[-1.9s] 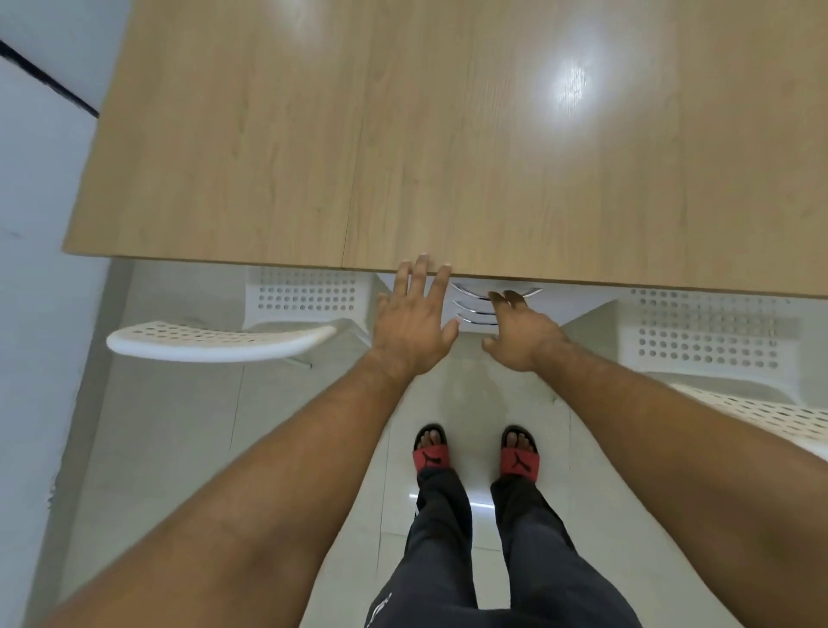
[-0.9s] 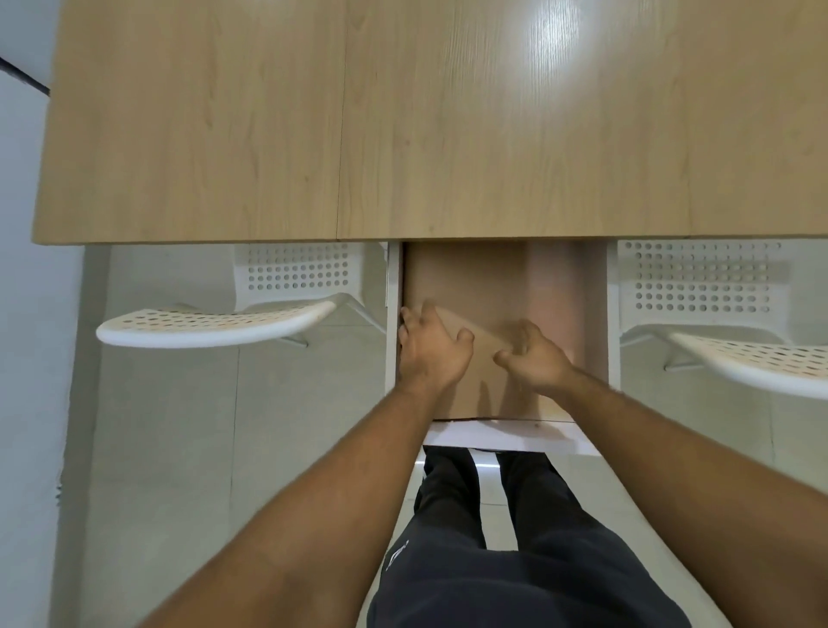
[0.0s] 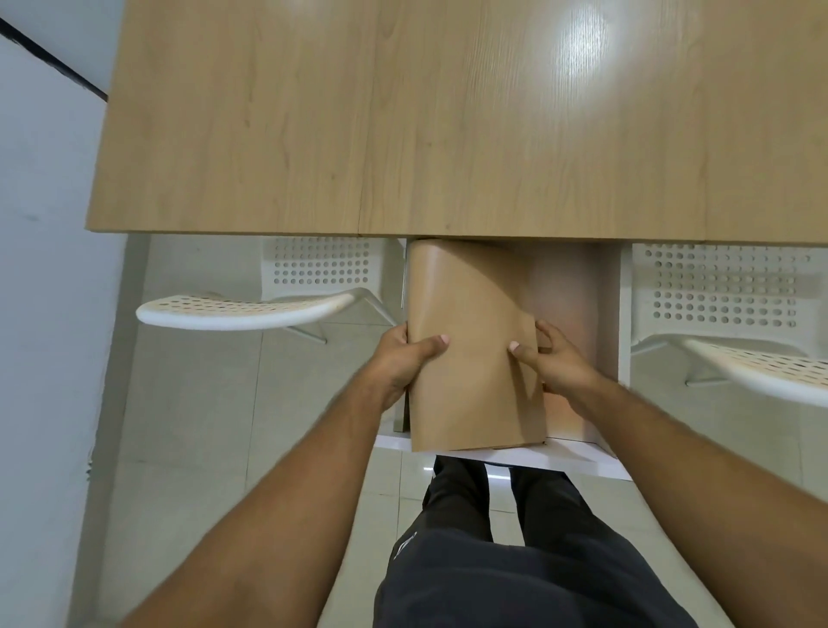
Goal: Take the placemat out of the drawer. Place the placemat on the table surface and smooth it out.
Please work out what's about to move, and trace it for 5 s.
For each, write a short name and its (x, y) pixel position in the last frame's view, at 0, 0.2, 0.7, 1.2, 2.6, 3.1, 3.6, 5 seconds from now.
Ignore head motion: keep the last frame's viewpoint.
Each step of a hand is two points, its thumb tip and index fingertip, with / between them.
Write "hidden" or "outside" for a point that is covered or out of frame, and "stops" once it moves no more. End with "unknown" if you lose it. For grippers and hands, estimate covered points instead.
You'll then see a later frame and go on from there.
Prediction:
tan placemat: hidden hidden hidden hidden (553, 73) (547, 64) (562, 118) (685, 180)
tan placemat stack: (474, 347) (461, 348) (533, 242) (616, 160) (539, 97) (529, 113) (515, 108) (515, 108)
left hand: (449, 343)/(437, 333) (429, 352)/(426, 337) (481, 238)/(466, 215) (504, 237)/(516, 148) (573, 223)/(560, 180) (527, 181)/(526, 192) (575, 243)/(571, 242) (424, 153)/(407, 161)
right hand: (509, 341)/(534, 318) (508, 345)/(504, 341) (589, 258)/(569, 262) (663, 149)/(675, 131) (615, 165)/(596, 157) (588, 196)/(569, 189) (610, 179)/(592, 188) outside

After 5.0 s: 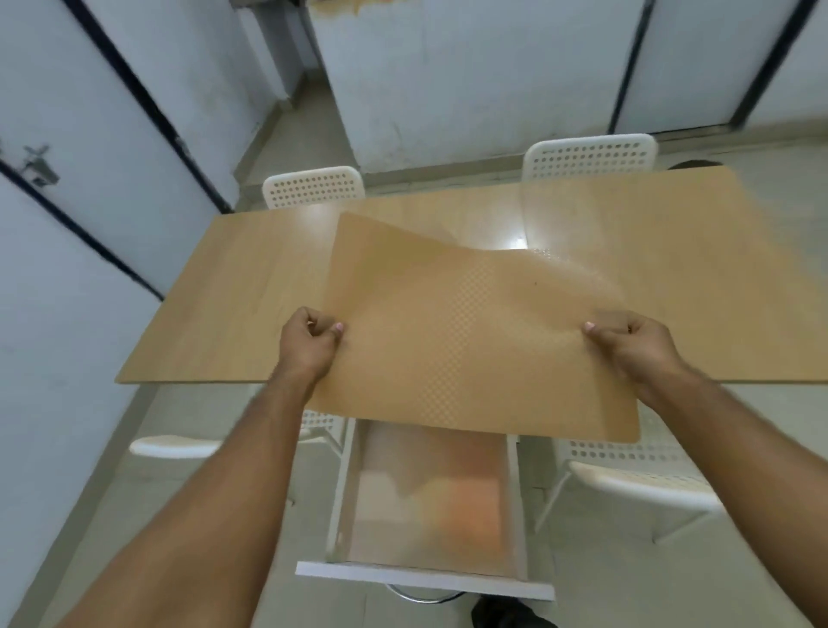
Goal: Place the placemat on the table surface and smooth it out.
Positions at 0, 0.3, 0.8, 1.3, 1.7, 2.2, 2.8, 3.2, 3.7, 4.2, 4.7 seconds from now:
tan placemat: (472, 337) (550, 332) (652, 320) (633, 338) (619, 350) (609, 356) (623, 357) (623, 359) (624, 362) (626, 365) (618, 376)
left hand: (341, 324)/(328, 328) (434, 320)/(421, 324) (622, 295)/(614, 299) (608, 292)/(594, 290) (594, 297)/(572, 293) (641, 328)/(591, 311) (681, 343)/(616, 311) (678, 345)/(613, 310) (676, 347)/(611, 309) (734, 308)/(705, 289) (763, 325)/(736, 305)
right hand: (584, 319)/(591, 318) (745, 342)/(754, 333) outside outside (805, 301)/(811, 272) (802, 326)/(812, 304) (822, 332)/outside (818, 332)/outside (815, 333)/outside (785, 280)/(793, 261) (789, 323)/(788, 303)

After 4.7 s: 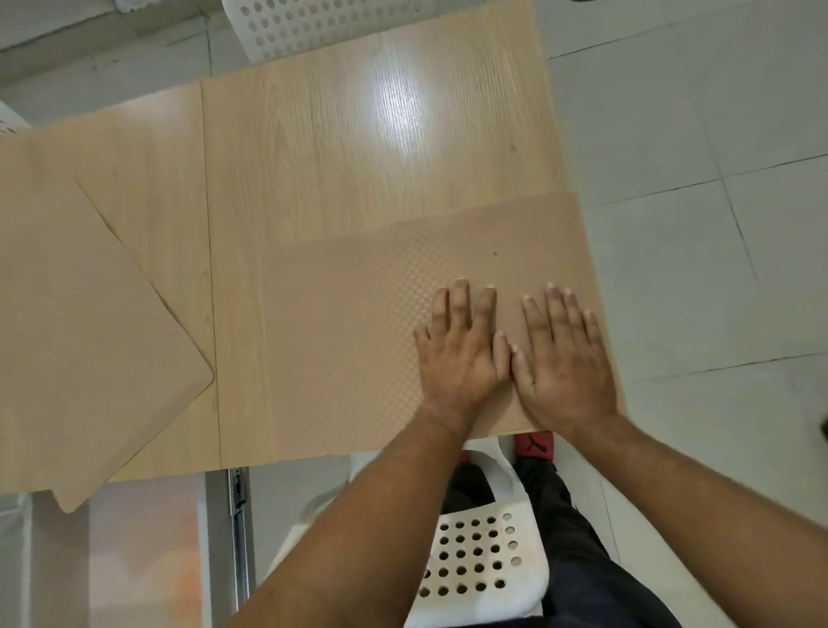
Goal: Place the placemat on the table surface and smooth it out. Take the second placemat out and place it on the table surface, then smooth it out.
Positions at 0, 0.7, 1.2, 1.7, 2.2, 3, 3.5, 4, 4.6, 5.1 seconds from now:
tan placemat: (433, 324) (436, 323) (478, 323) (473, 333) (449, 333) (463, 282) stops
left hand: (496, 340)/(480, 300) (363, 352)/(328, 309) (363, 344)/(326, 301) (357, 295)/(324, 252) (360, 293)/(325, 255) (186, 555)/(146, 513) outside (36, 566)/(13, 529) (56, 512)/(37, 475) (48, 506)/(55, 474)
right hand: (520, 342)/(536, 297) (474, 346)/(492, 290) (372, 312)/(378, 257) (383, 304)/(385, 253) (497, 258)/(527, 203) (223, 522)/(203, 440) (43, 606)/(41, 533) (71, 521)/(55, 489) (79, 499)/(77, 479) (67, 492)/(73, 482)

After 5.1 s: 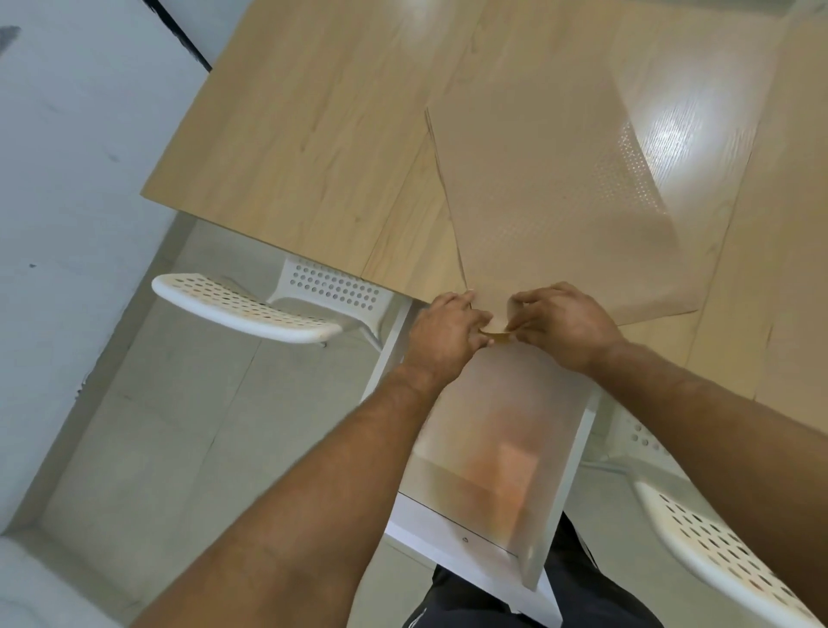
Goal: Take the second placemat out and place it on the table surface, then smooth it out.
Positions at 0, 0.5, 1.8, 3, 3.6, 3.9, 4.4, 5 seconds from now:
tan placemat: (554, 201) (562, 202) (292, 338) (102, 223) (239, 179) (260, 176) (276, 174) (283, 174)
left hand: (490, 334)/(487, 309) (498, 320)/(499, 316) (83, 374)/(86, 394) outside (100, 117)/(107, 113) (142, 115)/(146, 111) (182, 146)/(182, 131) (195, 152)/(187, 120)
right hand: (515, 332)/(510, 325) (577, 315)/(560, 352) (413, 333)/(392, 326) (121, 188)/(140, 174) (236, 172)/(264, 168) (271, 160)/(307, 150) (301, 175)/(339, 155) (282, 183)/(329, 160)

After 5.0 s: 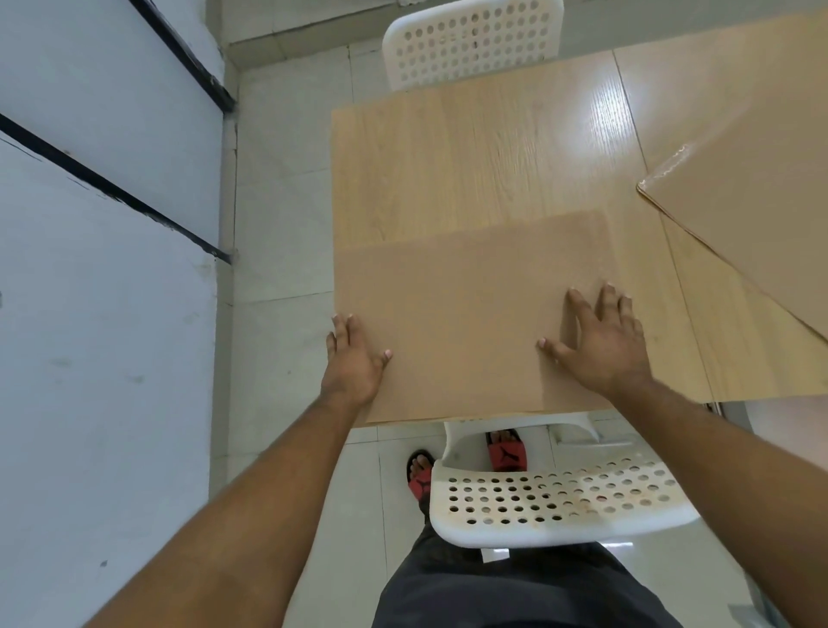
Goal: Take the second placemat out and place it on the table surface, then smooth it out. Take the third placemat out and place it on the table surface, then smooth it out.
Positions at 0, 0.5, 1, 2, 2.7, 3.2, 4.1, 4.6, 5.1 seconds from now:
tan placemat: (476, 321) (476, 322) (478, 321) (468, 323) (485, 323) (489, 322) (486, 327) (461, 304) (461, 304)
left hand: (387, 347)/(348, 314) (386, 351)/(349, 318) (389, 344)/(349, 314) (524, 376)/(527, 333) (425, 341)/(402, 300) (411, 287)/(395, 255) (418, 279)/(397, 248) (537, 345)/(528, 297) (786, 484)/(805, 428)
right hand: (541, 338)/(577, 289) (543, 342)/(579, 292) (542, 335)/(574, 288) (533, 356)/(550, 310) (439, 323)/(450, 279) (426, 304)/(434, 265) (545, 264)/(573, 226) (601, 323)/(628, 274) outside

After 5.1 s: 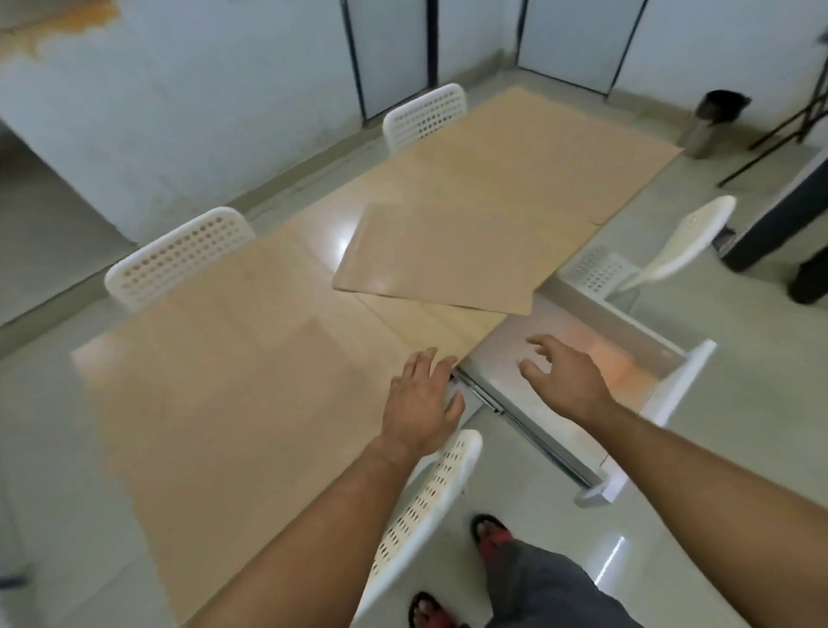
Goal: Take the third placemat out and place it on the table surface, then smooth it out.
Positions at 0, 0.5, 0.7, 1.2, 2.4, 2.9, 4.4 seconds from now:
tan placemat stack: (440, 256) (440, 256) (440, 256) (450, 257) (448, 258) (448, 259) (460, 263)
left hand: (458, 392)/(450, 357) (529, 328)/(516, 303) (530, 312)/(518, 291) (530, 302)/(516, 291) (522, 306)/(520, 303) (525, 306)/(504, 310) (461, 263)/(440, 254)
right hand: (521, 362)/(528, 341) (551, 328)/(543, 323) (542, 314)/(533, 308) (533, 307)/(527, 305) (529, 304)/(526, 303) (527, 306)/(525, 300) (529, 269)/(523, 266)

